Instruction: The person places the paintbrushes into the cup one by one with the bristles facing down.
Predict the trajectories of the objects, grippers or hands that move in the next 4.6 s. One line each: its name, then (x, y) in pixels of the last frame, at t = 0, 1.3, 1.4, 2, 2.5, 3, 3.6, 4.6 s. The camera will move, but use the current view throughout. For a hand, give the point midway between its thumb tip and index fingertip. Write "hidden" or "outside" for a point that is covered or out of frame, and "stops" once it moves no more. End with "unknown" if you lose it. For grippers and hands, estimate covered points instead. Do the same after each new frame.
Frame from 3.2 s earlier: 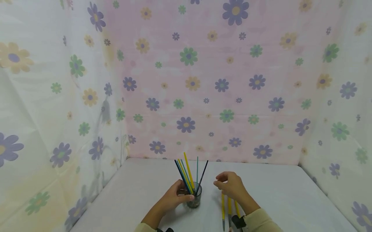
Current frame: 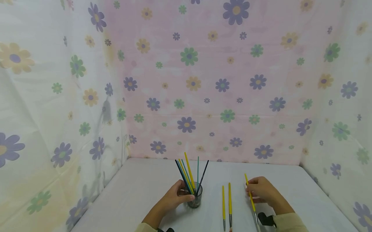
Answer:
yellow paintbrush with fine tip: (252, 200) (243, 168) (241, 167) (228, 165) (215, 171) (208, 177) (205, 182) (205, 181)
right hand: (243, 186) (241, 159) (240, 158) (228, 157) (217, 163) (209, 168) (204, 174) (213, 179)

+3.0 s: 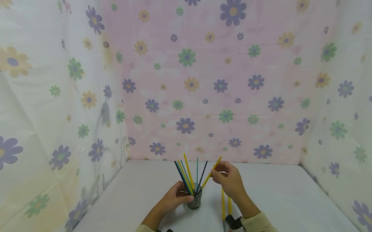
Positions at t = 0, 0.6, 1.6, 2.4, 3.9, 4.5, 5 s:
thick yellow paintbrush with brown bristles: (230, 208) (230, 208) (230, 208) (230, 208) (239, 207) (242, 203) (244, 199)
right hand: (208, 169) (204, 174) (212, 179) (223, 192) (232, 195) (234, 191) (236, 184)

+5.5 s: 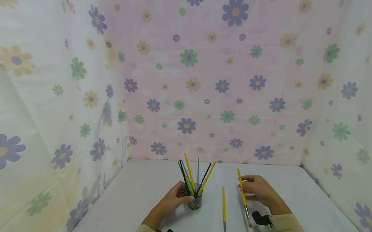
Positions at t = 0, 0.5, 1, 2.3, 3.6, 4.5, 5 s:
thick yellow paintbrush with brown bristles: (244, 197) (240, 193) (238, 187) (231, 173) (212, 178) (207, 184) (206, 185)
right hand: (236, 182) (235, 177) (234, 172) (230, 164) (215, 171) (207, 179) (207, 181)

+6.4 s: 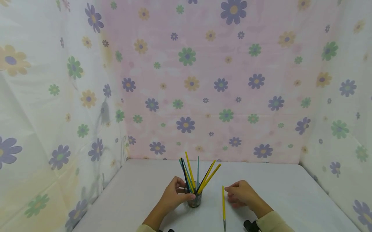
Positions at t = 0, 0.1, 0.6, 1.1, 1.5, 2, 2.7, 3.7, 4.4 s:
yellow paintbrush with pale bristles: (224, 210) (224, 210) (224, 210) (227, 208) (229, 207) (229, 190) (228, 178) (214, 170) (205, 179)
right hand: (223, 189) (223, 191) (220, 197) (222, 194) (223, 191) (226, 175) (227, 162) (215, 161) (206, 169)

